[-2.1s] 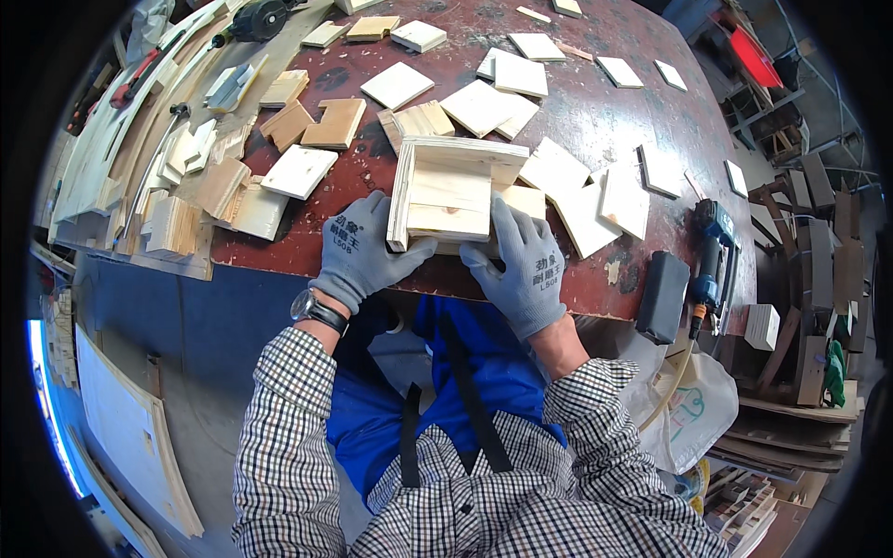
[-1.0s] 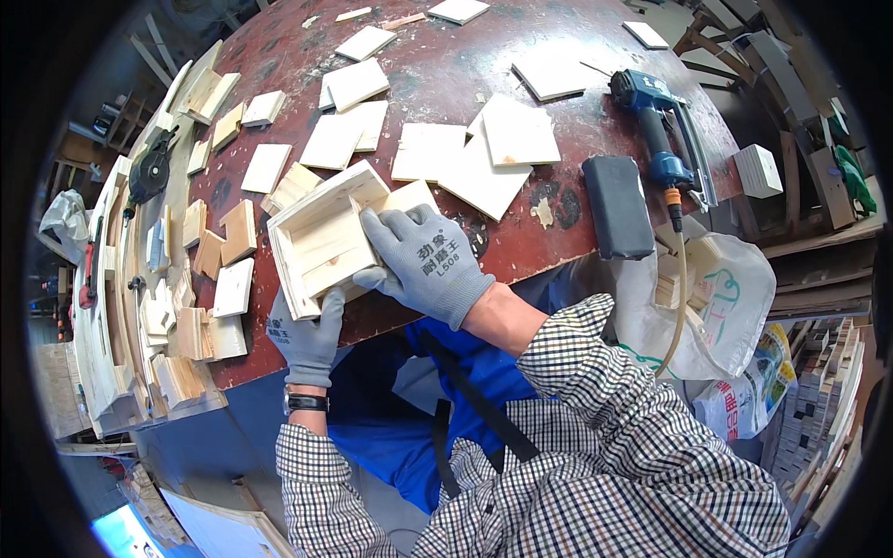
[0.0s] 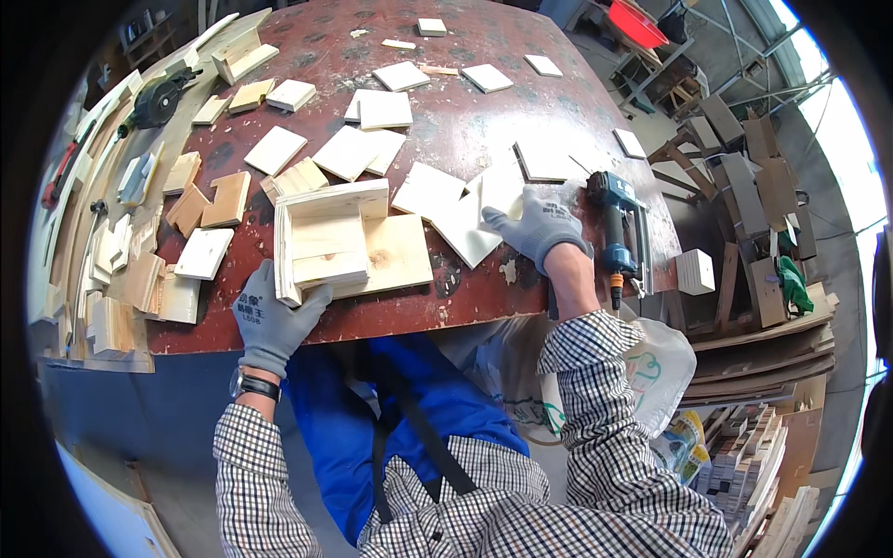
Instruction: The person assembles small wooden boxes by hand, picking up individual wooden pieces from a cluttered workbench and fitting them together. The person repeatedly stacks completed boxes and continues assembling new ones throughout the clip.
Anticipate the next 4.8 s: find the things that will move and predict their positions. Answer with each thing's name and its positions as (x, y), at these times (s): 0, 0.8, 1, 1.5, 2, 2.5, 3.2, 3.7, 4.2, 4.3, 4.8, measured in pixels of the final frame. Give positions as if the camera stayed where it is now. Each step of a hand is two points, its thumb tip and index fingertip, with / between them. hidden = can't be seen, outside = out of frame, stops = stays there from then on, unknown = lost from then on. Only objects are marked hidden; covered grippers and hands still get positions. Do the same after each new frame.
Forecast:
pale plywood square: (502, 190) (542, 158) (539, 153) (538, 152) (346, 236) (336, 236) (330, 230) (332, 232) (332, 232) (330, 231) (357, 239)
pale plywood square: (543, 160) (543, 160) (532, 158) (531, 157) (324, 249) hidden hidden hidden hidden hidden (341, 250)
right hand: (487, 217)/(531, 196) (531, 171)/(555, 141) (523, 169)/(554, 145) (523, 171)/(556, 147) (329, 292)/(374, 208) (346, 277)/(354, 231) (345, 282)/(348, 218) (359, 281)/(398, 210) (349, 282)/(364, 206) (348, 276)/(340, 207) (387, 271)/(372, 221)

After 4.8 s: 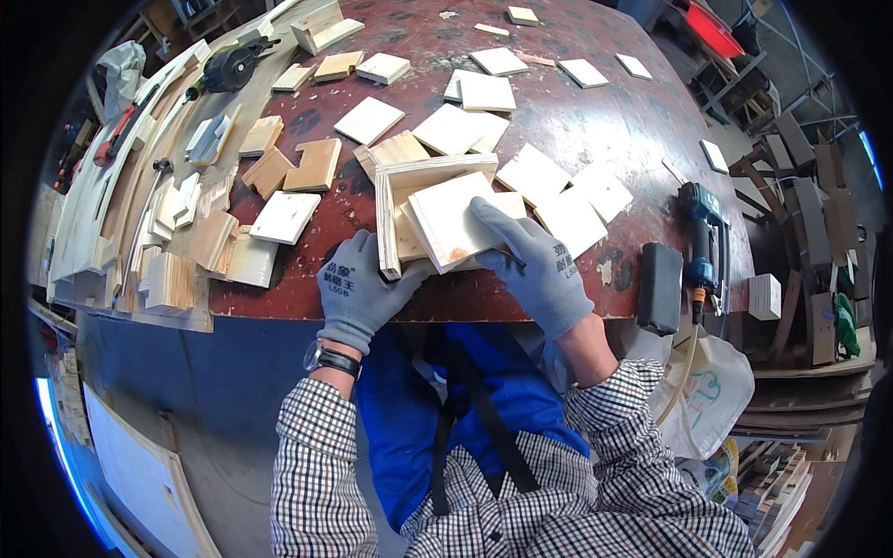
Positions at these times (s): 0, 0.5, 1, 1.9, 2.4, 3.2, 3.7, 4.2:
stack of plywood squares: (410, 234) (410, 234) (410, 234) (410, 234) (433, 213) (426, 212) (425, 212) (419, 213)
pale plywood square: (456, 219) (487, 221) (515, 237) hidden hidden hidden hidden hidden
pale plywood square: (446, 229) (472, 233) (491, 240) (433, 213) (429, 202) (423, 203) stops
left hand: (428, 266)/(389, 251) (422, 267)/(390, 244) (423, 270)/(390, 252) (421, 267)/(391, 245) (418, 261)/(389, 239) (420, 259)/(388, 243) (410, 260)/(385, 237) (412, 261)/(378, 227)
right hand: (487, 256)/(478, 203) (518, 227)/(508, 196) (540, 216)/(504, 133) (460, 214)/(498, 133) (453, 245)/(479, 189) (440, 255)/(475, 195) (449, 240)/(474, 184) (454, 234)/(459, 186)

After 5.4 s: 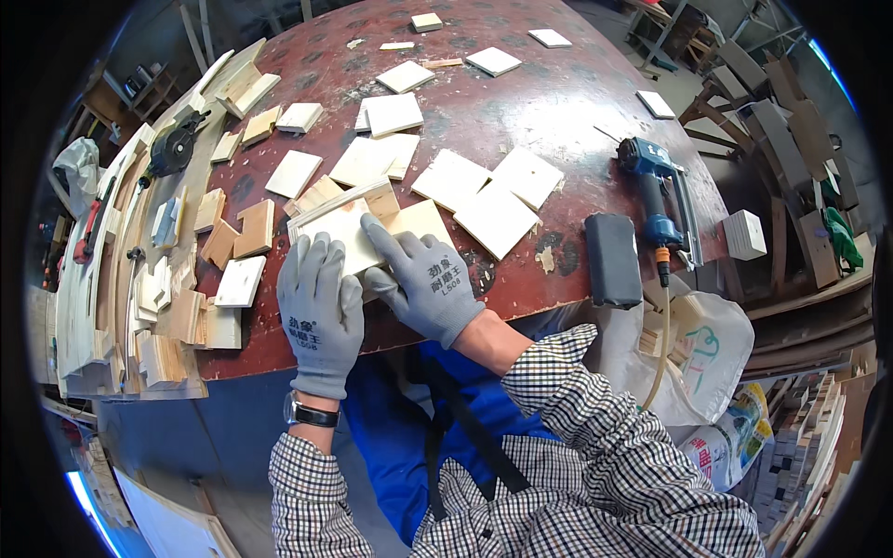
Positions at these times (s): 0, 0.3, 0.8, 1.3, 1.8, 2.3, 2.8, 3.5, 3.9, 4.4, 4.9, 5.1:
left hand: (347, 280)/(334, 247) (348, 281)/(334, 249) (361, 275)/(348, 243) (365, 273)/(349, 244) (362, 275)/(346, 243) (350, 279)/(339, 245) (348, 281)/(336, 249) (350, 280)/(339, 246) (355, 279)/(341, 246) stops
right hand: (371, 278)/(372, 217) (370, 278)/(369, 219) (383, 269)/(385, 211) (387, 266)/(388, 208) (382, 269)/(384, 210) (376, 275)/(377, 215) (371, 279)/(373, 219) (371, 289)/(391, 224) (372, 287)/(393, 223) (377, 285)/(396, 223) stops

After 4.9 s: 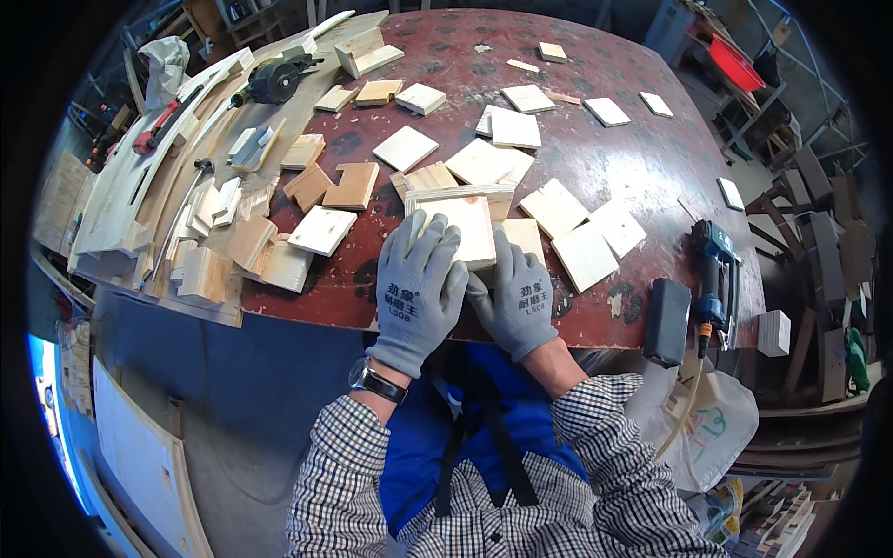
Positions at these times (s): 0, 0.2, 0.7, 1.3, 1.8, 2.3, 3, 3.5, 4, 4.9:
stack of plywood squares: (459, 234) (460, 234) (463, 236) (450, 238) (454, 236) (564, 293) (531, 313) (516, 310) stops
left hand: (458, 267)/(455, 234) (456, 264)/(454, 229) (446, 284)/(398, 223) (450, 277)/(401, 225) (445, 278)/(403, 221) (429, 286)/(398, 228) (547, 368)/(493, 288) (527, 348)/(469, 274) (527, 349)/(488, 266) (527, 352)/(497, 271)
right hand: (466, 280)/(500, 231) (464, 274)/(499, 225) (468, 278)/(498, 242) (475, 252)/(468, 248) (456, 211)/(464, 219) (573, 322)/(604, 234) (531, 344)/(569, 271) (499, 354)/(559, 275) (543, 328)/(550, 277) (537, 339)/(550, 284)

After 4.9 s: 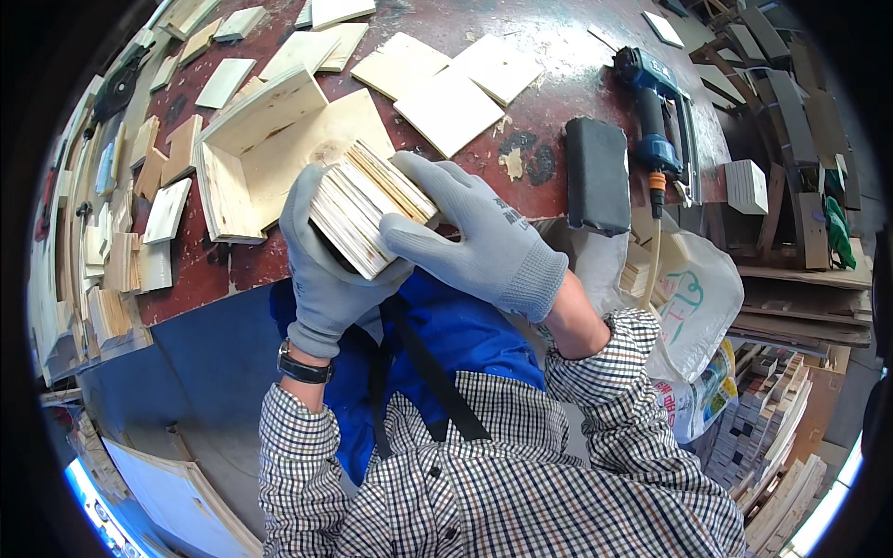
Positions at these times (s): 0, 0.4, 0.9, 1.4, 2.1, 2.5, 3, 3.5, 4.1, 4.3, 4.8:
stack of plywood squares: (370, 208) (372, 209) (377, 205) (381, 195) (409, 357) (403, 387) (404, 387) (395, 386) (365, 333) (357, 341) (340, 393)
left hand: (410, 254)/(313, 174) (423, 262)/(302, 171) (406, 240)/(305, 171) (415, 239)/(306, 165) (451, 451)/(331, 321) (430, 409)/(323, 352) (456, 445)/(331, 349) (452, 446)/(332, 348) (377, 376)/(334, 316) (361, 376)/(330, 317) (327, 427)/(319, 346)
right hand: (389, 243)/(404, 161) (389, 297)/(410, 164) (374, 282)/(417, 163) (366, 253)/(417, 161) (441, 377)/(437, 242) (435, 426)/(394, 256) (435, 427)/(397, 263) (426, 424)/(385, 271) (394, 376)/(376, 265) (388, 376)/(367, 272) (373, 447)/(360, 303)

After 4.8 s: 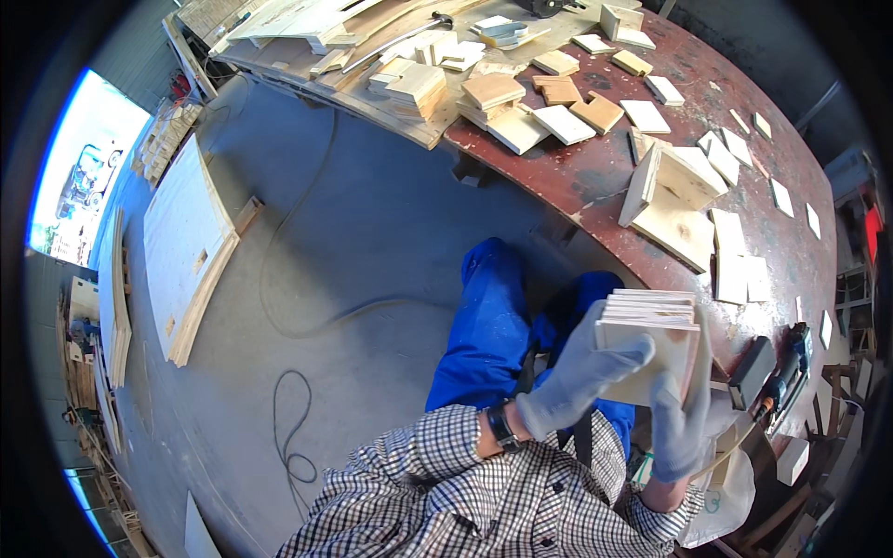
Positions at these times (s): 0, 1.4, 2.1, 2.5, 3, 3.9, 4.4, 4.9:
stack of plywood squares: (647, 339) (660, 348) (635, 334) (635, 341) (629, 338) (620, 324) (611, 331) (606, 330)
left hand: (648, 344)/(644, 308) (663, 402)/(655, 295) (635, 401)/(622, 276) (629, 407)/(633, 282) (624, 407)/(623, 283) (557, 282)/(597, 270) (566, 297)/(583, 294) (544, 278)/(593, 289)
right hand: (668, 375)/(692, 315) (615, 416)/(683, 318) (616, 418)/(679, 319) (643, 405)/(668, 321) (634, 409)/(664, 322) (629, 355)/(655, 308) (647, 346)/(661, 308) (649, 359)/(668, 312)

